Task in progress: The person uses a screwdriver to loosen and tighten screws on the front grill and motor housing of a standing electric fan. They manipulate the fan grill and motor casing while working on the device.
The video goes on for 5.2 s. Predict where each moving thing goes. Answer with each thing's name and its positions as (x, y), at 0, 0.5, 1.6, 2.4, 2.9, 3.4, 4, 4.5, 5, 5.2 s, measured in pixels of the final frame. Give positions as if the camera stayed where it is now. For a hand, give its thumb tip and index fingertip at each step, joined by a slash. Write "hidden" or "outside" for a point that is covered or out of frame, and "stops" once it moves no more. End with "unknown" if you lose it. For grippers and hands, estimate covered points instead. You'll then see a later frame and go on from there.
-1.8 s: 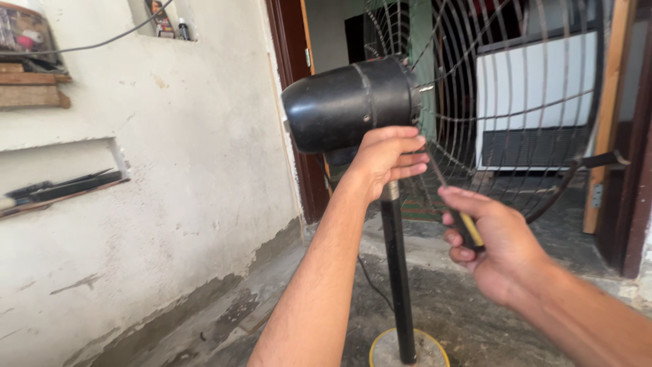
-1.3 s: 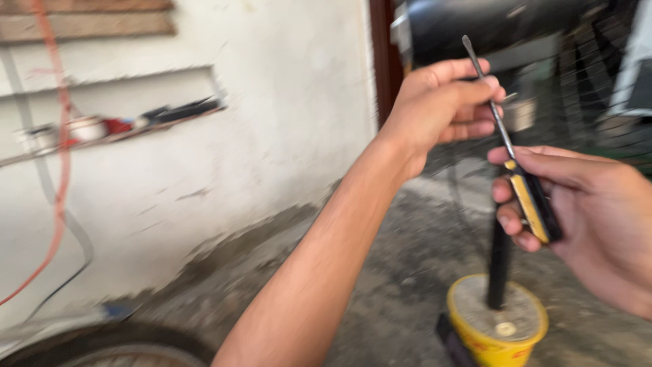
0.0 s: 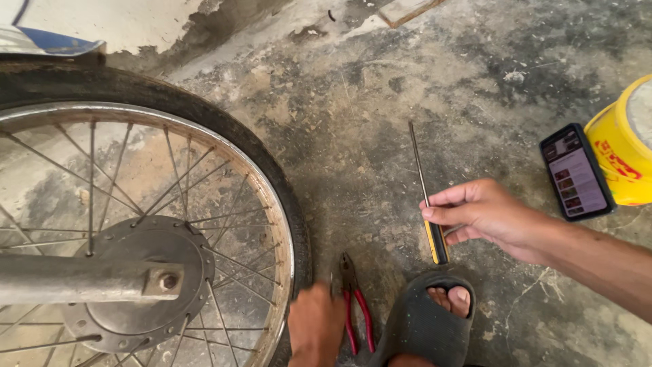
black and yellow screwdriver: (430, 216) (444, 234) (464, 205) hidden hidden hidden hidden hidden hidden hidden
translucent yellow tester screwdriver with orange cap: hidden (408, 240) (465, 219) outside hidden hidden hidden hidden hidden hidden
left hand: (333, 299)/(328, 299) (400, 222)/(401, 219) (412, 146)/(416, 146) outside unknown
right hand: (425, 208)/(421, 211) (441, 234)/(439, 228) (467, 214)/(456, 202) outside unknown

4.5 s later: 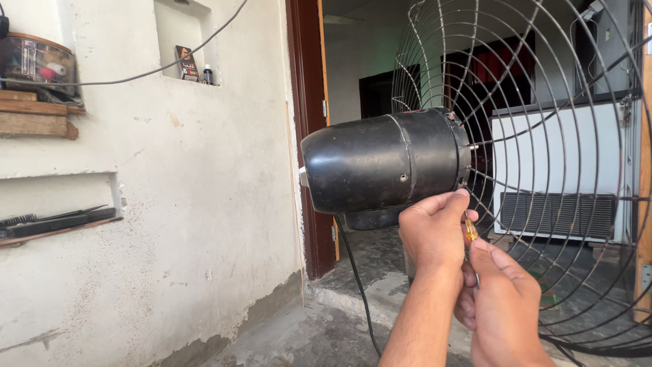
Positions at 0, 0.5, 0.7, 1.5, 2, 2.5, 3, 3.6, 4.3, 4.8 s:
translucent yellow tester screwdriver with orange cap: (471, 231) (472, 252) (467, 261) (465, 249) (486, 250) (487, 244) (492, 239) (492, 250) stops
left hand: (463, 193)/(467, 200) (458, 207)/(460, 205) (457, 211)/(459, 209) (460, 210)/(458, 204) (466, 209)/(463, 202) (471, 207)/(470, 203) stops
right hand: (478, 244)/(462, 259) (479, 246)/(457, 250) (475, 263)/(451, 266) (461, 250)/(449, 262) (501, 261)/(478, 274) (506, 256)/(482, 268) (513, 249)/(488, 263) (509, 253)/(479, 266) (507, 259)/(478, 272) (496, 266)/(486, 275)

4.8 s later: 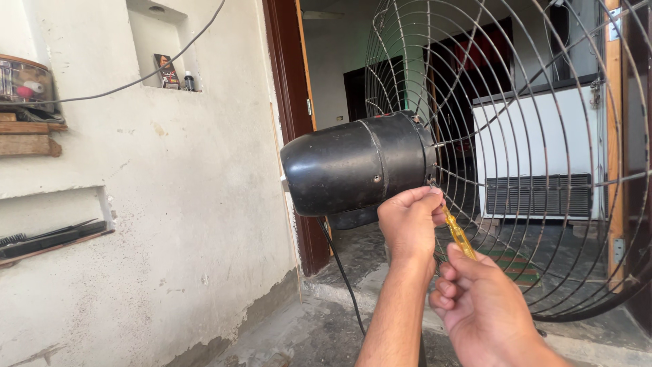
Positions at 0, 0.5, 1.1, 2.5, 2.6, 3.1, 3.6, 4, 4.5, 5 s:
translucent yellow tester screwdriver with orange cap: (456, 232) (447, 229) (450, 238) (452, 230) (451, 226) (447, 231) (447, 234) (436, 234) (374, 319) outside
left hand: (438, 191)/(438, 188) (434, 188)/(439, 189) (430, 178)/(435, 188) (437, 190)/(436, 185) (439, 190)/(437, 185) (436, 193)/(437, 186) (437, 193)/(436, 188) (430, 197)/(433, 192) (365, 276)/(370, 271) outside
right hand: (461, 245)/(453, 254) (454, 244)/(449, 251) (463, 247)/(457, 270) (471, 242)/(446, 249) (463, 240)/(450, 248) (456, 243)/(445, 250) (460, 242)/(450, 251) (444, 251)/(439, 257) (387, 333)/(375, 334) outside

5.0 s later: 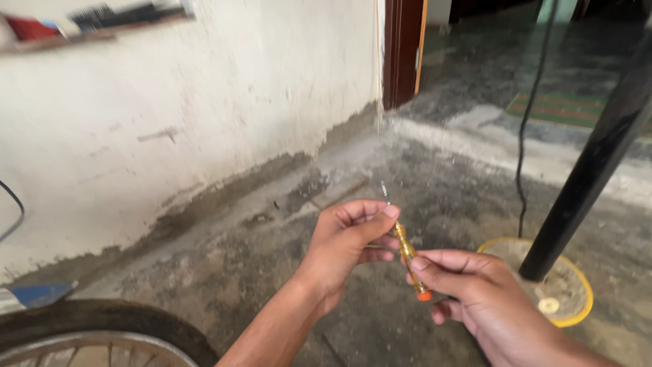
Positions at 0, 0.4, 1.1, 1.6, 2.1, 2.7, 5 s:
black and yellow screwdriver: hidden outside outside outside (457, 292) outside hidden
translucent yellow tester screwdriver with orange cap: (404, 246) (380, 290) (369, 336) (383, 357) hidden hidden hidden
left hand: (394, 209)/(397, 215) (364, 294)/(368, 296) outside outside/(367, 366) (426, 275)/(435, 272) (536, 116)/(539, 106) outside
right hand: (422, 265)/(411, 264) (388, 304)/(382, 310) (373, 348)/(372, 353) (394, 364)/(395, 361) (446, 285)/(446, 286) outside unknown

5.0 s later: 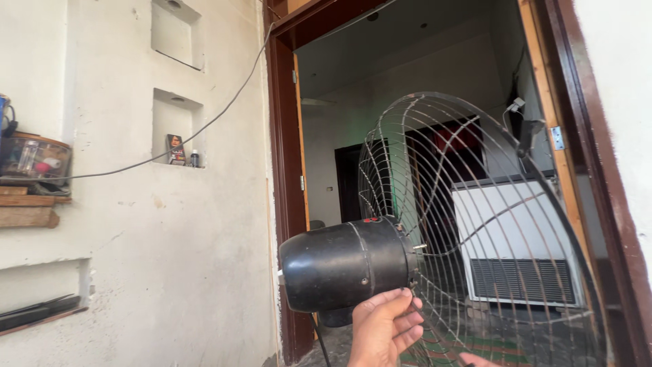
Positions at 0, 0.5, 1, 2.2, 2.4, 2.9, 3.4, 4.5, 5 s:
left hand: (405, 292)/(410, 294) (412, 301)/(413, 293) (414, 304)/(413, 294) (411, 297)/(406, 292) (411, 297)/(406, 292) (411, 298)/(406, 290) (410, 298)/(408, 292) (405, 292)/(409, 294) (412, 299)/(414, 295)

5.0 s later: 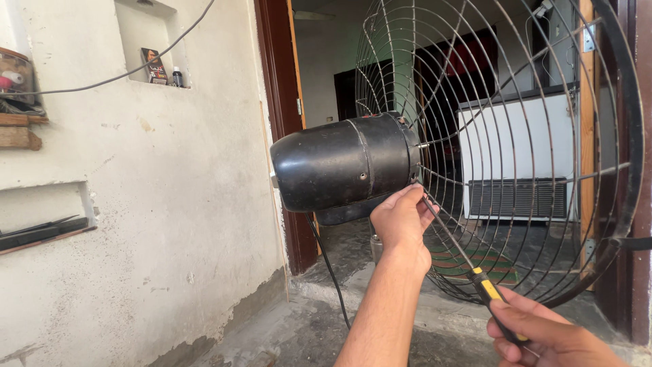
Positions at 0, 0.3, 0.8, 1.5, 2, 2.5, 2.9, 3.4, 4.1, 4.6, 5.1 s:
black and yellow screwdriver: (480, 277) (474, 284) (467, 274) (471, 265) (464, 272) (446, 261) (433, 267) (450, 270) (465, 278) stops
black pedestal fan with wire grill: (391, 163) (391, 163) (391, 163) (386, 163) (397, 168) (395, 166) (390, 167) (389, 168) (386, 174) stops
left hand: (420, 189)/(422, 186) (432, 199)/(433, 189) (423, 194)/(418, 183) (413, 185)/(414, 186) (415, 186)/(411, 139) (409, 185)/(403, 120) (410, 189)/(395, 126) (408, 186)/(393, 126) (406, 195)/(391, 133) stops
right hand: (504, 309)/(503, 301) (492, 316)/(492, 307) (491, 308)/(483, 299) (480, 271)/(464, 278) (473, 271)/(465, 273) (452, 280)/(451, 265) (435, 285)/(428, 270) (444, 278)/(446, 267) (460, 287)/(461, 274) stops

